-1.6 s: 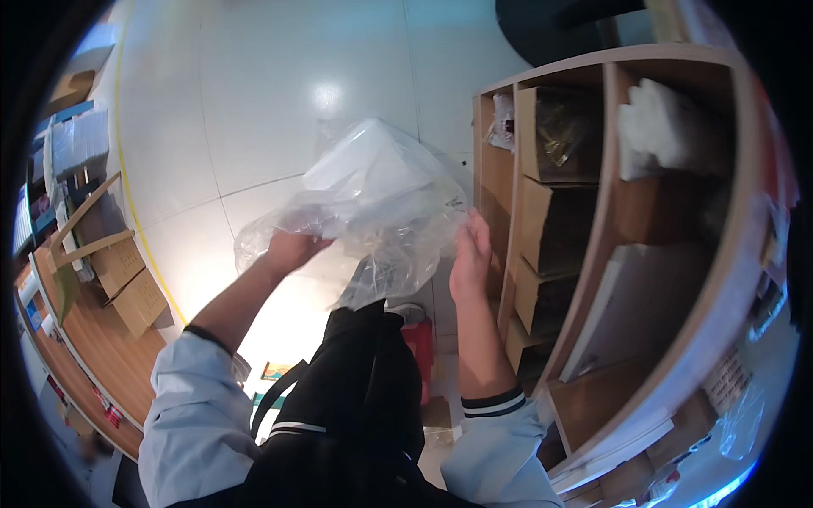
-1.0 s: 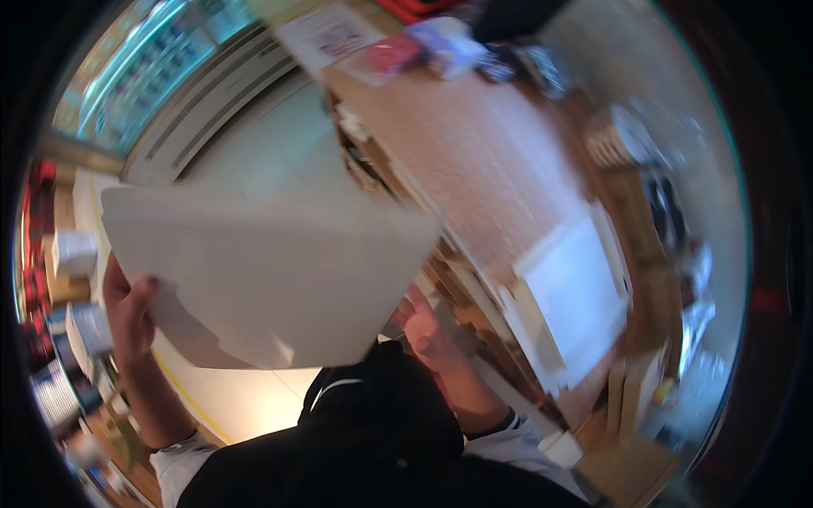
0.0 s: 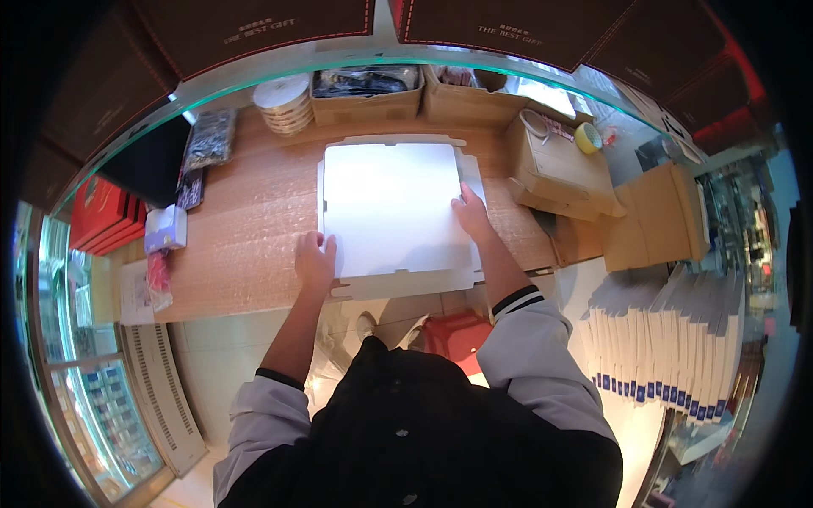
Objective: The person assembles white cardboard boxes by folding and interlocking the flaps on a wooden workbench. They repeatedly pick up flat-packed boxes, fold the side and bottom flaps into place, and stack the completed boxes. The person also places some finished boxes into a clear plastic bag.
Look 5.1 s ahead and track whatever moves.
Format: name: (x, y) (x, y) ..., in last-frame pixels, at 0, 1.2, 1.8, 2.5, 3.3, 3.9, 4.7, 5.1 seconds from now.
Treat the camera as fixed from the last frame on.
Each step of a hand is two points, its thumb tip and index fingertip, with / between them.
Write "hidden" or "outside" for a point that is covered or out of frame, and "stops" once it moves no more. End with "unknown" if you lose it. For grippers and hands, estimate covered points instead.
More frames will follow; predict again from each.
white box lid with blue print: (391, 210) (588, 359) (733, 336) hidden hidden hidden hidden hidden
white die-cut cardboard box blank: (413, 282) (413, 282) (413, 282) (400, 215) (398, 208) stops
left hand: (327, 236)/(318, 236) (485, 352)/(511, 343) (405, 311)/(412, 297) (380, 299)/(380, 269) (379, 280)/(377, 278) (376, 279)/(376, 274) (381, 282)/(375, 280) (366, 257)/(357, 251)
right hand: (453, 199)/(461, 184) (624, 398)/(602, 372) (713, 365)/(698, 354) (441, 292)/(438, 269) (425, 273)/(429, 265) (409, 276)/(410, 270) (407, 280)/(405, 275) (437, 249)/(443, 243)

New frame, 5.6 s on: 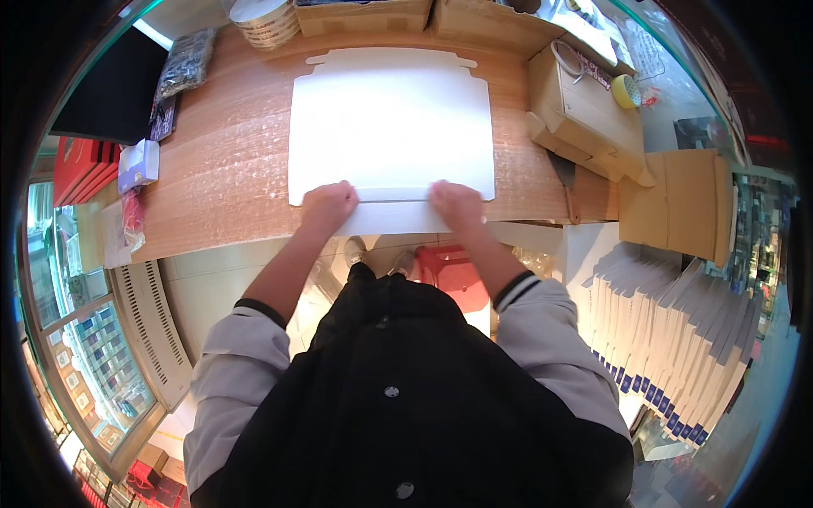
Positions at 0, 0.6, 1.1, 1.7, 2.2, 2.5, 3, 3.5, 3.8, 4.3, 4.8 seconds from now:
white die-cut cardboard box blank: (391, 127) (405, 134) (398, 156) (392, 127) (393, 120) (396, 123) (397, 118) (403, 123) (417, 155) (403, 142) (398, 130)
left hand: (353, 190)/(345, 197) (369, 212)/(381, 194) (385, 255)/(390, 230) (350, 208)/(356, 196) (358, 198)/(356, 193) (351, 179)/(348, 175) (353, 186)/(345, 192) (366, 192)/(377, 171) (333, 200)/(353, 181) (369, 227)/(376, 214) (369, 204)/(371, 198)
right hand: (430, 189)/(436, 194) (520, 154)/(507, 155) (452, 220)/(441, 217) (428, 193)/(431, 190) (405, 200)/(409, 195) (416, 176)/(428, 167) (441, 184)/(449, 194) (505, 154)/(496, 159) (519, 169)/(508, 168) (428, 234)/(428, 232) (430, 189)/(436, 180)

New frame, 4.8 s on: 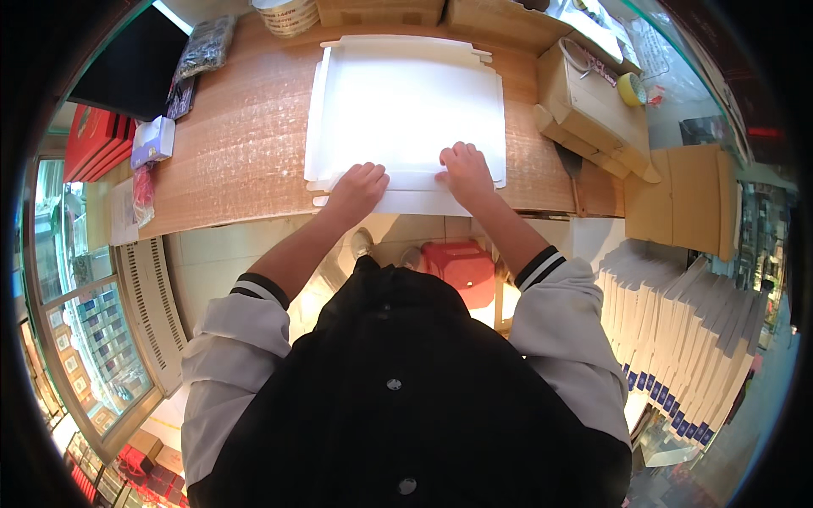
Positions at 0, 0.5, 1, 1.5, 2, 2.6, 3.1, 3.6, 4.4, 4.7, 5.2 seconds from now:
white die-cut cardboard box blank: (409, 114) (406, 115) (407, 113) (406, 110) (435, 137) (409, 124) (407, 114) (406, 112) (408, 101) (406, 108) (414, 112)
left hand: (379, 186)/(381, 181) (392, 188)/(383, 182) (399, 179)/(394, 181) (352, 158)/(348, 168) (373, 183)/(383, 163) (371, 210)/(378, 198) (379, 193)/(376, 188) (372, 180)/(361, 178) (371, 167)/(360, 175) (385, 170)/(380, 151) (386, 182)/(385, 169)
right hand: (439, 175)/(445, 167) (416, 182)/(422, 180) (409, 173)/(421, 174) (452, 171)/(458, 183) (532, 150)/(519, 152) (431, 216)/(436, 207) (432, 183)/(437, 177) (429, 182)/(434, 181) (437, 162)/(445, 173) (487, 159)/(487, 158) (490, 191)/(489, 180)

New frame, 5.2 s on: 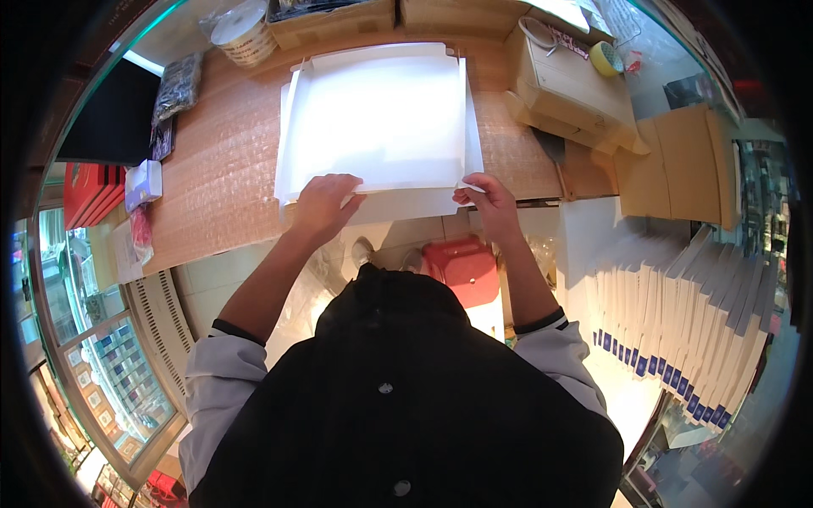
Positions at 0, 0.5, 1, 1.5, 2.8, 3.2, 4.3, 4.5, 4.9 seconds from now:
white die-cut cardboard box blank: (377, 123) (371, 138) (377, 144) (383, 141) (383, 137) (402, 136) (362, 130) (373, 132) (382, 148)
left hand: (360, 197)/(357, 184) (365, 209)/(365, 200) (304, 227)/(300, 210) (311, 217)/(310, 214) (325, 218)/(319, 218) (378, 228)/(372, 223) (344, 216)/(347, 215) (339, 222)/(342, 223) (269, 174)/(267, 169)
right hand: (467, 190)/(464, 179) (452, 207)/(454, 205) (479, 206)/(480, 202) (478, 207)/(474, 202) (444, 208)/(447, 206) (411, 221)/(411, 217) (386, 239)/(381, 219) (391, 249)/(384, 230) (460, 123)/(466, 105)

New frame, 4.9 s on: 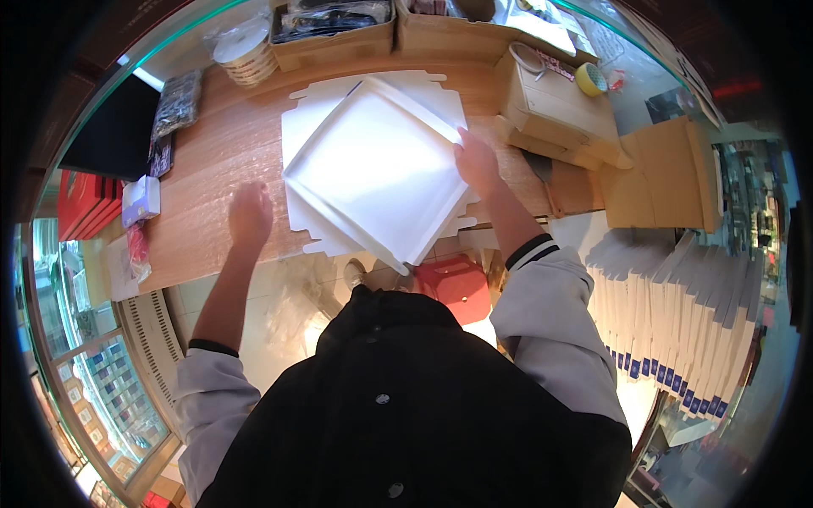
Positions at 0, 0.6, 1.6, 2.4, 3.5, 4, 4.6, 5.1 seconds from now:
white die-cut cardboard box blank: (379, 171) (367, 189) (367, 188) (366, 179) (367, 176) (393, 170) stops
left hand: (269, 196)/(267, 190) (311, 247)/(298, 242) (303, 256)/(305, 243) (307, 252)/(307, 244) (330, 247)/(325, 245) (371, 253)/(363, 249) (362, 256)/(364, 254) (365, 254)/(364, 245)
right hand: (453, 147)/(459, 130) (444, 211)/(456, 211) (462, 229)/(450, 222) (447, 229)/(443, 227) (434, 232)/(434, 229) (410, 239)/(411, 237) (423, 243)/(422, 241) (398, 241)/(399, 239)

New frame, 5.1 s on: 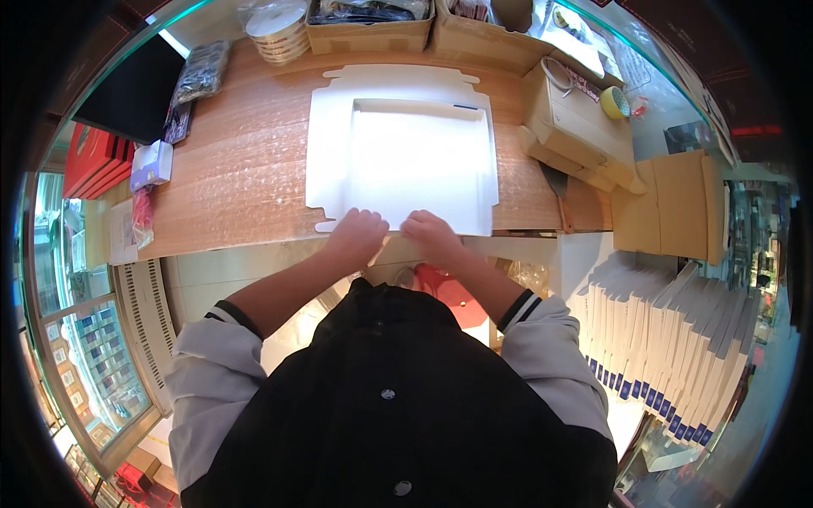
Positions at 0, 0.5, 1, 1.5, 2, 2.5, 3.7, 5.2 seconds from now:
clear plastic bag: (300, 295) (300, 295) (300, 295) (300, 295) (291, 296) (317, 292) (307, 288) (281, 325)
white die-cut cardboard box blank: (419, 165) (370, 152) (337, 174) (261, 203) hidden hidden hidden hidden
plain white box base: hidden hidden hidden hidden (299, 309) (299, 309) (287, 307) (282, 322)
left hand: (374, 246)/(375, 236) (363, 230)/(368, 229) (363, 230)/(367, 223) (322, 314)/(326, 314) (297, 292)/(298, 291) (304, 288)/(304, 286) (291, 293)/(293, 293) (286, 350)/(282, 350)
right hand: (410, 236)/(410, 234) (394, 245)/(392, 236) (402, 250)/(398, 236) (263, 222)/(244, 207) (234, 206)/(223, 185) (231, 212)/(220, 190) (228, 216)/(214, 188) (229, 214)/(220, 191)

